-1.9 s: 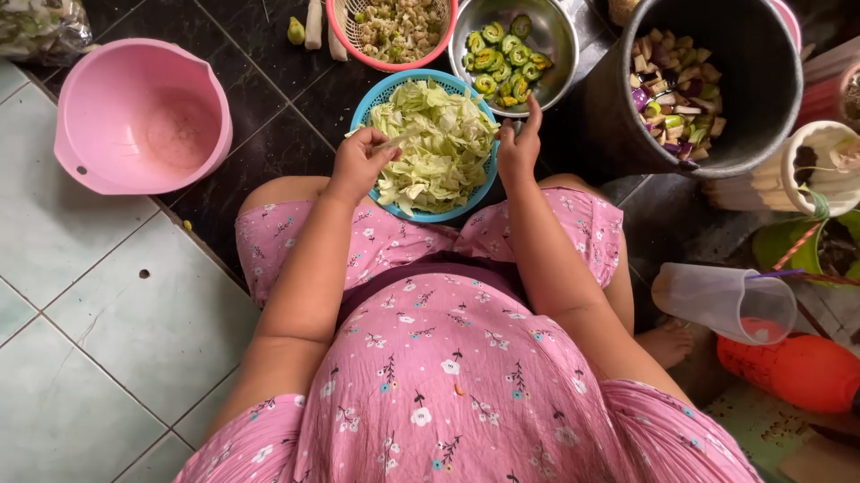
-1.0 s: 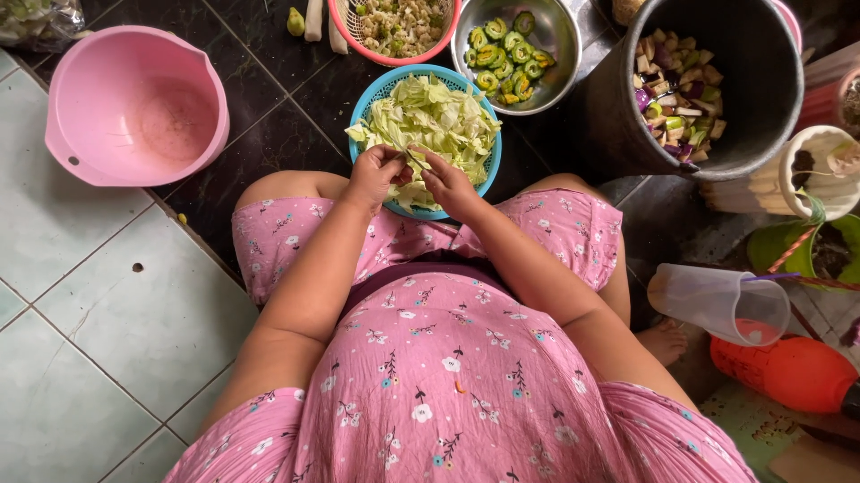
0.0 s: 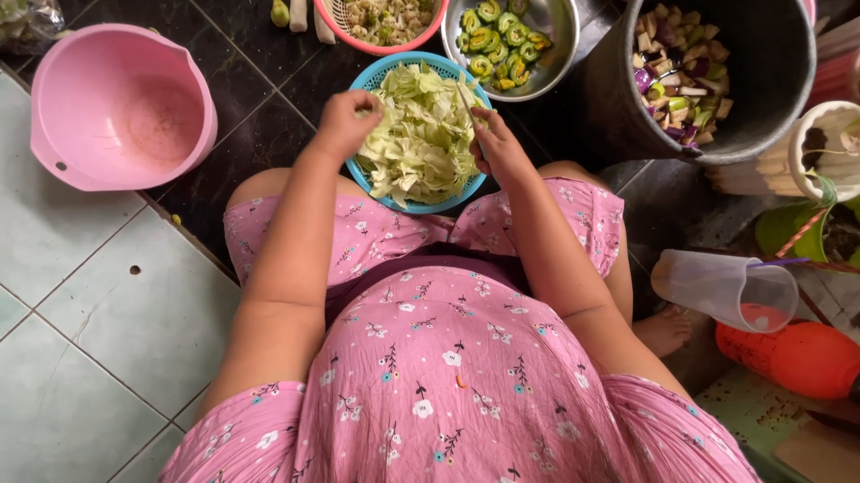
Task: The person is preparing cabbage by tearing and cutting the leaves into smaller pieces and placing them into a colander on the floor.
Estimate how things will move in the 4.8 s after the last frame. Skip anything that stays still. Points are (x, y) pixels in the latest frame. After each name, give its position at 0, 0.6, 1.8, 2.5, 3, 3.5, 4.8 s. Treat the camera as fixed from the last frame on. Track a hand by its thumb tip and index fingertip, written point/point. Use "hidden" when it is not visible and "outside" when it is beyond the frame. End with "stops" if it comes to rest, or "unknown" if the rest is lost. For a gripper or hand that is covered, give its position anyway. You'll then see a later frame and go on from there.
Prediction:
small kitchen knife: (472, 118) (475, 109) (475, 107) (472, 105) (468, 117) (438, 158) (509, 111)
left hand: (384, 116)/(384, 110) (373, 133)/(386, 127) (381, 134)/(382, 125) (372, 116)/(374, 110) (379, 129)/(389, 113) (387, 137)/(390, 125) (341, 127)/(331, 102)
right hand: (477, 123)/(471, 110) (481, 119)/(471, 109) (478, 117)/(468, 112) (477, 118)/(466, 113) (470, 118)/(459, 113) (440, 145)/(417, 144) (491, 112)/(509, 93)

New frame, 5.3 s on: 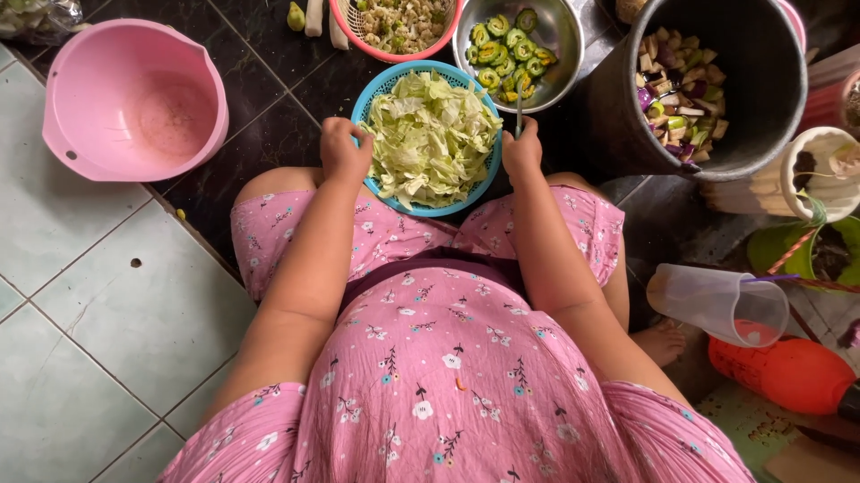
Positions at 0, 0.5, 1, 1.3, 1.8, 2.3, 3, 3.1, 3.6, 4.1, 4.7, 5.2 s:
small kitchen knife: (519, 117) (520, 127) (527, 130) (525, 133) (516, 129) (511, 119) (489, 138) (472, 155) (436, 146) (440, 121) (467, 116) (491, 117)
long pale cabbage stem strip: hidden hidden hidden hidden hidden hidden (375, 86) (388, 92) (407, 135) (418, 137) (409, 123) (168, 36)
left hand: (369, 135)/(360, 135) (344, 114)/(346, 123) (340, 119)/(345, 128) (343, 123)/(348, 131) (343, 117)/(341, 126) (351, 117)/(347, 127) (363, 101)/(363, 102) (377, 107)/(378, 108) (413, 138)/(412, 134) (410, 141)/(410, 138) (410, 134)/(410, 134) (178, 48)/(167, 51)
right hand: (504, 130)/(524, 117) (516, 118)/(531, 110) (524, 119)/(540, 111) (519, 121)/(537, 115) (509, 120)/(526, 115) (506, 123)/(518, 119) (501, 117)/(496, 98) (475, 133)/(457, 114) (441, 148)/(431, 125) (445, 143)/(444, 110) (463, 133)/(483, 92) (488, 131)/(497, 104)

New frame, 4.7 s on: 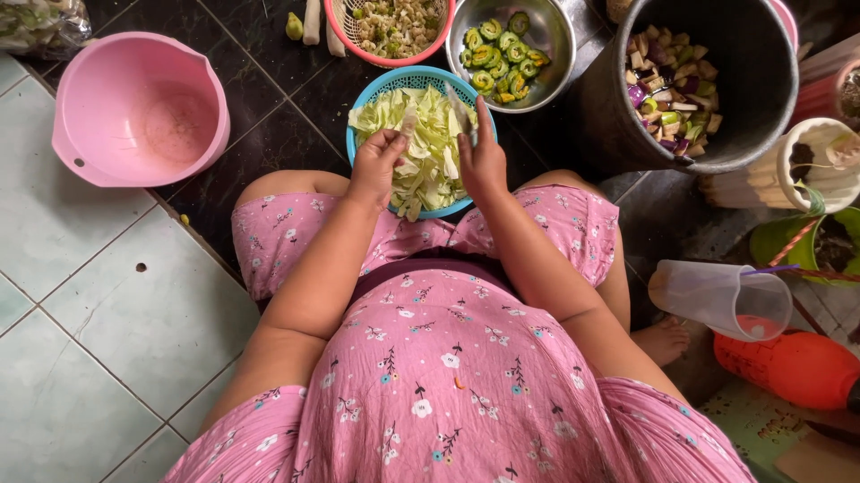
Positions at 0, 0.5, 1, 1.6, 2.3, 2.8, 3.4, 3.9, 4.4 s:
blue plastic colander: (422, 142) (422, 142) (422, 142) (427, 137) (424, 122) (424, 130) (427, 138) (422, 136) (419, 136)
small kitchen knife: (462, 119) (487, 120) (509, 119) (509, 113) (515, 113) (515, 131) (506, 115) (480, 134) (487, 133)
pile of chopped cabbage: (421, 146) (421, 146) (421, 146) (424, 141) (422, 124) (421, 128) (425, 139) (421, 137) (412, 130)
long pale cabbage stem strip: (406, 127) (171, 50) hidden hidden hidden hidden hidden hidden hidden
left hand: (407, 138)/(406, 138) (181, 62)/(170, 65) outside (356, 120)/(354, 124) (350, 111)/(346, 99) (346, 121)/(343, 105) (356, 120)/(349, 106) (360, 120)/(350, 107) (442, 162)/(432, 127)
right hand: (459, 136)/(477, 95) (484, 133)/(491, 107) (510, 134)/(519, 110) (500, 124)/(515, 115) (502, 123)/(520, 114) (505, 124)/(521, 117) (499, 127)/(513, 119) (463, 145)/(475, 105) (465, 141)/(469, 109)

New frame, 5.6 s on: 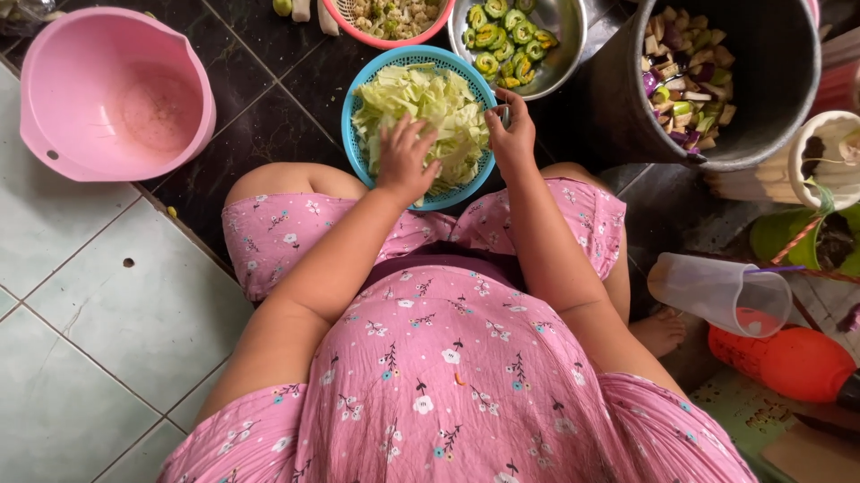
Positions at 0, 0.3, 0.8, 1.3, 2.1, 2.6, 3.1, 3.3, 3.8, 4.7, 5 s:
small kitchen knife: (501, 113) (503, 110) (504, 110) (505, 108) (506, 105) (514, 106) (514, 106) (514, 99) (508, 106) (472, 129) (467, 134)
left hand: (438, 158)/(437, 129) (450, 149)/(448, 133) (395, 122)/(414, 77) (404, 87)/(408, 65) (375, 82)/(406, 72) (428, 110)/(422, 85) (408, 110)/(412, 94) (387, 94)/(387, 73) (384, 99)/(395, 90) (395, 78)/(399, 82) (413, 88)/(408, 96)
right hand: (489, 110)/(495, 90) (491, 108)/(497, 90) (492, 110)/(498, 93) (494, 106)/(498, 91) (496, 105)/(500, 89) (498, 102)/(535, 72) (498, 102)/(518, 75) (497, 101)/(514, 77) (492, 104)/(508, 80) (478, 112)/(452, 104) (472, 123)/(439, 115)

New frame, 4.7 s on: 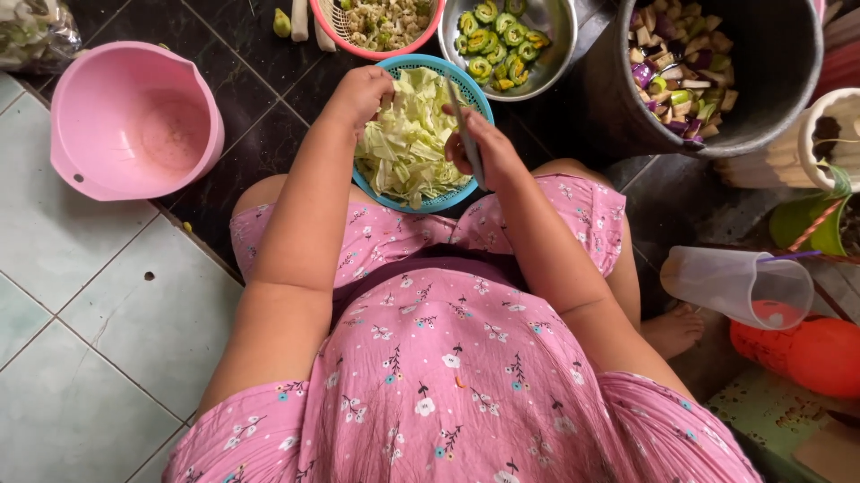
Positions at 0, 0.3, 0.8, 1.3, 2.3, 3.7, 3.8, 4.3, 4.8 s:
small kitchen knife: (465, 133) (460, 138) (459, 138) (461, 137) (446, 142) (434, 154) (434, 157) (434, 160) (447, 155)
left hand: (389, 89)/(392, 93) (407, 97)/(401, 106) (407, 81)/(394, 94) (416, 88)/(428, 61) (417, 120)/(430, 114) (401, 146)/(402, 135) (400, 147)/(402, 141) (398, 146)/(400, 143) (400, 121)/(399, 102)
right hand: (468, 117)/(444, 111) (463, 127)/(432, 122) (460, 125)/(433, 122) (470, 128)/(430, 114) (454, 132)/(431, 131) (437, 146)/(425, 130) (436, 148)/(420, 132) (422, 158)/(411, 133) (443, 139)/(431, 124)

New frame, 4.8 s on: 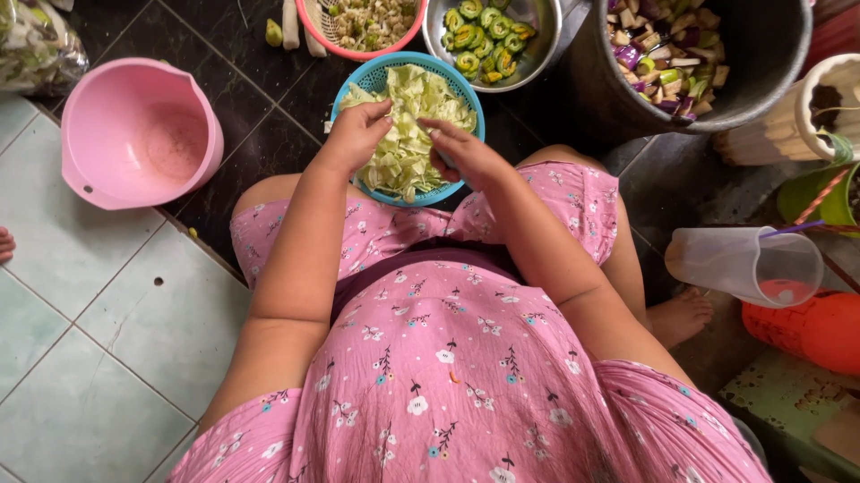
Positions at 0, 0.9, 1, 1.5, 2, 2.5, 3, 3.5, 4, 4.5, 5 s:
small kitchen knife: (439, 148) (453, 134) (450, 132) (430, 140) (441, 117) (465, 125) (475, 108) (473, 121) (465, 120) (447, 133) (436, 134)
pale green cabbage leaf piece: hidden hidden hidden hidden hidden hidden hidden hidden (368, 81) (379, 71) (399, 87)
left hand: (391, 117)/(390, 99) (371, 93)/(375, 104) (369, 94)/(371, 98) (404, 120)/(396, 115) (398, 128)/(393, 127) (410, 115)/(396, 121) (402, 70)/(397, 78) (350, 107)/(354, 95) (362, 96)/(365, 94) (372, 90)/(372, 78) (395, 102)/(394, 88)
right hand: (434, 132)/(422, 118) (447, 118)/(432, 119) (448, 117)/(427, 118) (432, 129)/(408, 110) (438, 126)/(435, 106) (464, 117)/(450, 116) (472, 98)/(458, 100) (474, 103)/(459, 101) (465, 106)/(452, 105) (446, 117)/(418, 124) (443, 118)/(405, 123)

